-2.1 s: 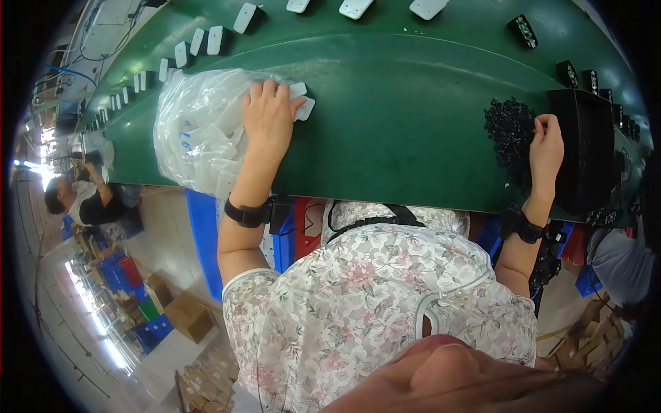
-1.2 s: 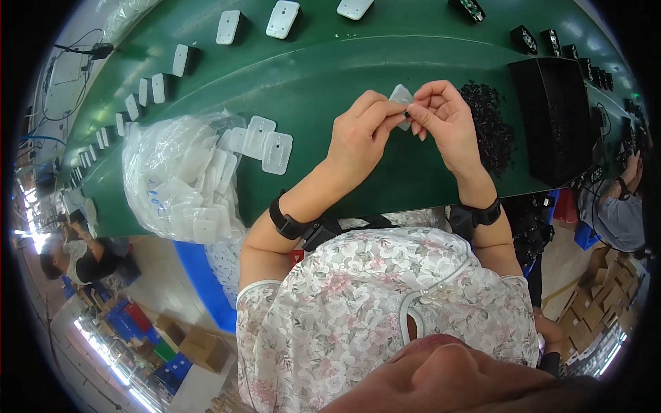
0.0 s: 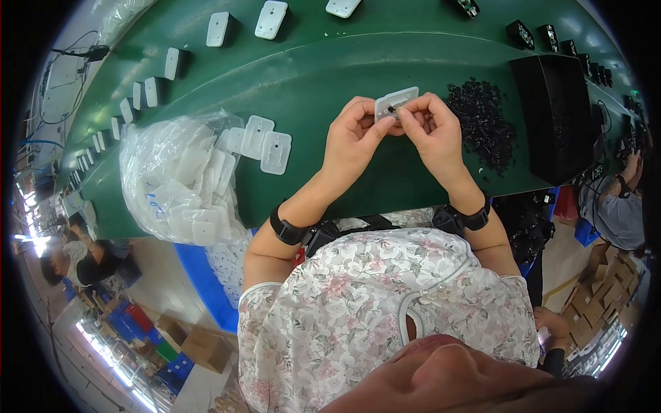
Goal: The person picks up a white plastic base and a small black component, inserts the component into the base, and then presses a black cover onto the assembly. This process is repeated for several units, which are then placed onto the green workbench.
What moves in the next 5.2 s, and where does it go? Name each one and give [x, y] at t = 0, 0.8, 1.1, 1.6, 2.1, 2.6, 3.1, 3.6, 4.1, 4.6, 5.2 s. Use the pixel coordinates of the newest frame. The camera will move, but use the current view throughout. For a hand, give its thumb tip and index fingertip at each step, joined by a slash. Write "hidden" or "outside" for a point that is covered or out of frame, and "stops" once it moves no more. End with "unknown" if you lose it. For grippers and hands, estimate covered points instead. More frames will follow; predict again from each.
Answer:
white plastic base: [396, 105] [398, 110] [357, 103] [368, 83] [373, 95] [379, 107] [379, 112] [378, 78] [401, 45] outside outside
black cover with circuit board: [467, 6] [467, 6] outside [412, 59] [380, 92] [379, 97] [379, 102] [378, 65] [396, 57] hidden hidden
small black component: [391, 108] [390, 111] [351, 98] [365, 80] hidden hidden hidden hidden hidden hidden hidden
left hand: [388, 117]/[389, 112] [378, 110]/[388, 107] [343, 78]/[347, 77] [359, 101]/[356, 70] [340, 105]/[363, 76] [345, 112]/[372, 84] [342, 122]/[372, 93] [368, 81]/[361, 61] [389, 42]/[385, 37] outside [267, 112]/[249, 111]
right hand: [400, 113]/[406, 114] [401, 113]/[410, 106] outside [415, 68]/[416, 46] [390, 99]/[381, 76] [395, 106]/[385, 82] [395, 116]/[385, 89] [388, 79]/[379, 47] [429, 62]/[439, 31] [513, 160]/[518, 157] [495, 136]/[492, 129]

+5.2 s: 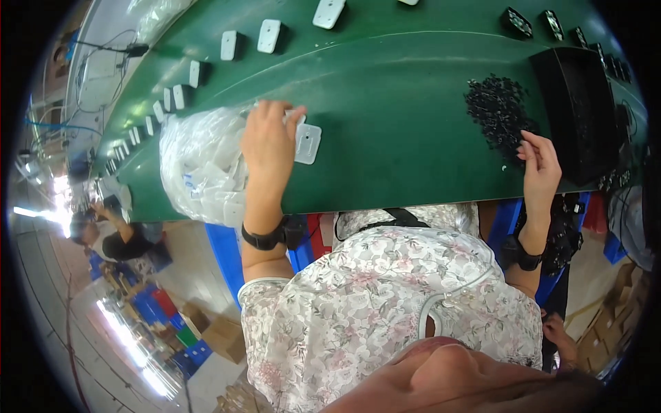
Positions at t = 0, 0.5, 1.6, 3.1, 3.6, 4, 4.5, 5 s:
white plastic base: [307, 144] [341, 145] [422, 111] [466, 143] [369, 90] [383, 90] [400, 117] [396, 129]
black cover with circuit board: hidden hidden hidden hidden [596, 174] [598, 170] [464, 158] [423, 124]
small black component: hidden [434, 119] [427, 107] [421, 135] [344, 83] [359, 94] [381, 110] hidden
left hand: [303, 108]/[286, 107] [350, 151]/[332, 131] [409, 112]/[412, 102] [415, 132]/[422, 128] [339, 67]/[337, 64] [375, 90]/[344, 61] [369, 121]/[373, 94] [380, 127]/[393, 97]
right hand: [528, 141]/[524, 133] [443, 122]/[439, 118] [439, 115]/[443, 112] [432, 141]/[444, 134] [588, 174]/[604, 167] [590, 173]/[610, 168] [461, 170]/[477, 149] [434, 136]/[431, 116]

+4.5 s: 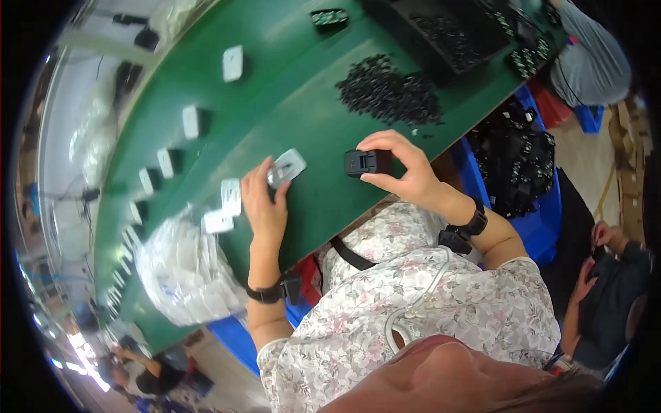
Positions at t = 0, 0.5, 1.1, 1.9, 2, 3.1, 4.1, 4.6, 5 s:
white plastic base: [286, 167] [298, 170] [296, 164] [292, 155] [292, 155] [210, 113] [197, 117] stops
white plastic base: [231, 197] [231, 197] [231, 197] [231, 197] [231, 197] hidden [265, 169] [281, 160] [264, 159]
black cover with circuit board: hidden [315, 159] [305, 169] [283, 141] [282, 142] hidden hidden hidden hidden
black cover with circuit board: [368, 163] [315, 159] [305, 169] [283, 141] [282, 142] hidden hidden hidden hidden
left hand: [283, 182]/[270, 158] [291, 182]/[281, 153] [298, 197]/[298, 168] [291, 164]/[281, 150] [291, 165]/[281, 152] [211, 117]/[218, 129] [268, 165]/[262, 164] [277, 157]/[275, 147] [267, 160]/[260, 150]
right hand: [373, 175]/[373, 147] [332, 162]/[315, 148] [324, 170]/[300, 161] [296, 159]/[272, 131] [295, 160]/[271, 131] [288, 91]/[281, 83] [344, 76]/[348, 71] [328, 84]/[338, 78] [262, 142]/[270, 138]

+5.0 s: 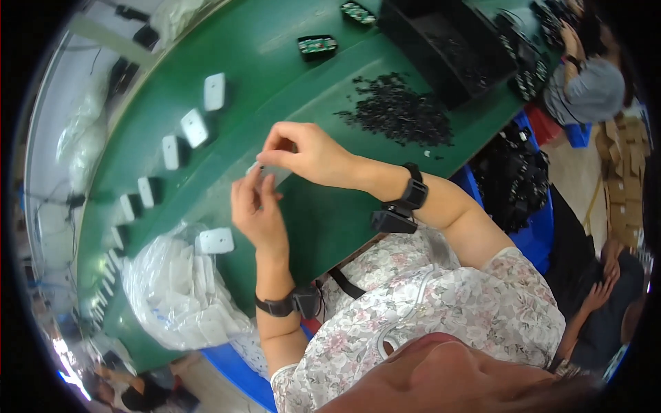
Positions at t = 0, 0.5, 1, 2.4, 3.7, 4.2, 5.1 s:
white plastic base: [268, 173] [254, 181] [254, 165] [255, 174] hidden [259, 189] [245, 88]
black cover with circuit board: [317, 46] [317, 46] [317, 46] [317, 46] [263, 194] [254, 177] hidden
left hand: [268, 175]/[263, 165] [270, 174]/[266, 170] [275, 173]/[274, 165] [249, 170]/[252, 164] [260, 215]/[261, 185] [264, 185]/[245, 171] [241, 92]/[246, 96]
right hand: [267, 156]/[274, 153] [279, 166]/[282, 164] [287, 164]/[290, 160] [277, 117]/[276, 91] [291, 180]/[263, 177] [264, 163]/[250, 159] [338, 79]/[336, 63]

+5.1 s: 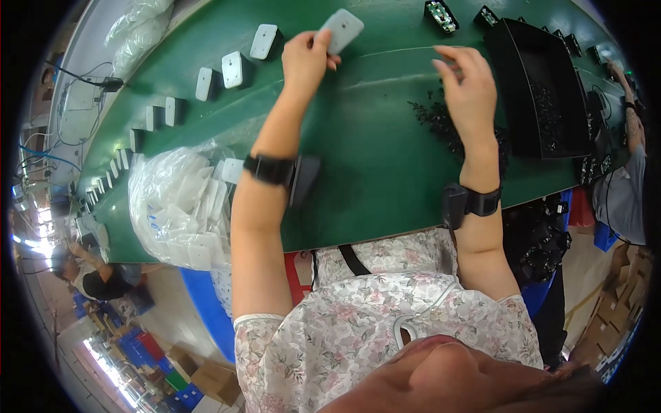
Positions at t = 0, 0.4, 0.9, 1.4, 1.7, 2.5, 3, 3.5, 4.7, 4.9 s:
white plastic base: [341, 31] [324, 18] [292, 28] stops
white plastic base: [233, 170] [233, 170] [250, 167] [249, 157] [338, 152] [346, 115] [338, 118] [351, 128] [334, 129] [331, 142]
black cover with circuit board: [441, 17] [441, 17] [441, 17] [441, 17] [441, 17] [441, 17] [441, 17] [441, 17] [367, 96] [334, 126]
small black component: hidden hidden hidden [361, 101] [356, 118] [352, 122] [350, 123] [351, 128] [342, 120] hidden
left hand: [328, 34]/[330, 39] [321, 16]/[317, 32] [257, 155]/[244, 145] [259, 154]/[250, 143] [345, 132]/[346, 115] [346, 127]/[350, 121] [344, 126]/[344, 125] [347, 131]/[348, 131] [328, 135]/[324, 108] [322, 139]/[326, 106]
right hand: [433, 66]/[437, 50] [440, 80]/[445, 79] [424, 62]/[417, 54] [369, 98]/[365, 90] [361, 117]/[356, 98] [363, 121]/[370, 121] [358, 122]/[367, 119] [360, 130]/[369, 116] [388, 97]/[381, 73] [371, 117]/[353, 94]

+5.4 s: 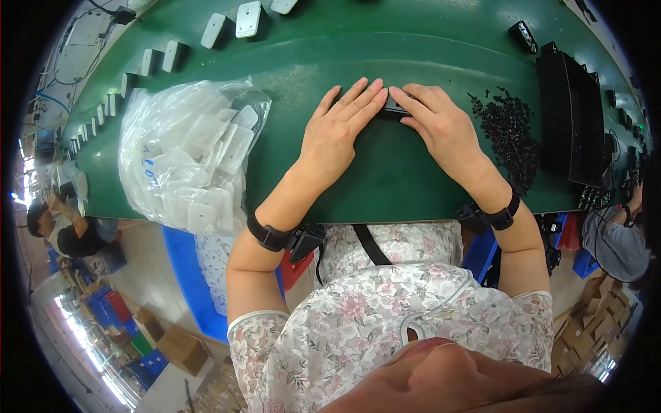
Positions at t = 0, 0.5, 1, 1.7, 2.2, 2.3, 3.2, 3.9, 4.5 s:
white plastic base: [404, 100] [413, 91] [467, 53] outside outside stops
white plastic base: hidden hidden hidden hidden hidden hidden [362, 114] [417, 113] [414, 100]
black cover with circuit board: [393, 104] [413, 78] hidden hidden hidden hidden hidden hidden hidden
small black component: hidden hidden hidden hidden hidden hidden [447, 74] [434, 85] [422, 96]
left hand: [350, 119]/[385, 93] [394, 91]/[392, 67] [432, 50]/[426, 40] outside/[376, 2] [302, 114]/[293, 114] [265, 118]/[258, 117] [362, 120]/[348, 93] [409, 102]/[417, 89] [405, 100]/[409, 88]
right hand: [409, 119]/[395, 91] [422, 90]/[416, 61] [471, 67]/[484, 46] [486, 97]/[490, 96] [493, 83]/[500, 87] [491, 81]/[497, 86] [453, 74]/[452, 75] [426, 94]/[427, 97] [431, 102]/[437, 99]

